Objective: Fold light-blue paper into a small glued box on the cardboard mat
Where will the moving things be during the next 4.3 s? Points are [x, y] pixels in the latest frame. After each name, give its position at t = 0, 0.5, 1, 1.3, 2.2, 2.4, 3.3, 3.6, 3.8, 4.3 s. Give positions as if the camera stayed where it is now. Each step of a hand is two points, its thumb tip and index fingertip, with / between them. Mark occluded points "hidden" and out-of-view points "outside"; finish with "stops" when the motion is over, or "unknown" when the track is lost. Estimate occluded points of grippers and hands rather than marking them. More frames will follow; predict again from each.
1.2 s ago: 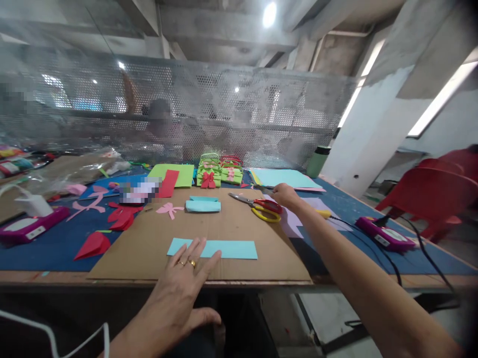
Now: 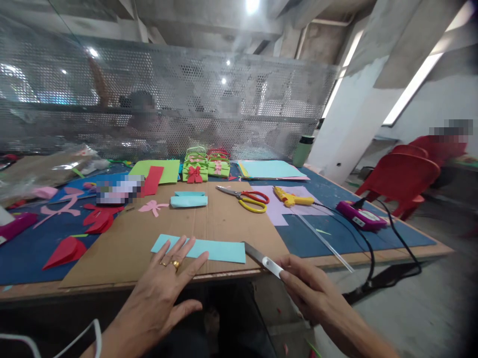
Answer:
flat light-blue paper strip: [199, 249] [200, 248] [200, 248] [200, 248] [201, 248] [203, 249] [222, 257] stops
white-handled knife: [267, 263] [259, 271] [260, 273] [251, 268] [242, 272] [241, 271] [254, 270] [254, 272] [247, 271] [241, 272]
left hand: [198, 296]/[208, 255] [217, 256]/[226, 250] [216, 250]/[233, 242] [214, 251]/[233, 243] [197, 248]/[214, 240] [185, 262]/[194, 243] [204, 258]/[225, 250] stops
right hand: [276, 268]/[272, 277] [267, 268]/[269, 278] [271, 267]/[276, 283] [261, 265]/[266, 282] [251, 268]/[256, 285] [251, 269]/[254, 287] [266, 266]/[264, 276] [269, 269]/[268, 280] [262, 268]/[258, 275] [255, 267]/[251, 277]

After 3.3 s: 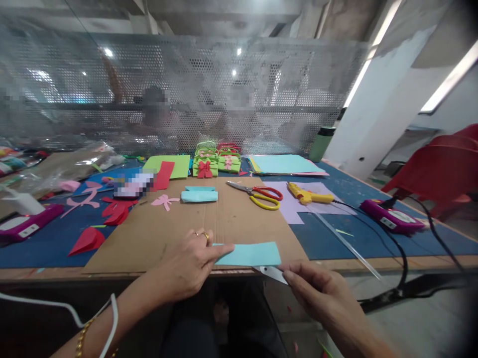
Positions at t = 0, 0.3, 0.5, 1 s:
white-handled knife: [267, 271] [268, 272] [261, 271] [254, 272]
right hand: [281, 268]/[278, 277] [285, 271]/[282, 281] [276, 269]/[272, 275] [269, 267]/[264, 277]

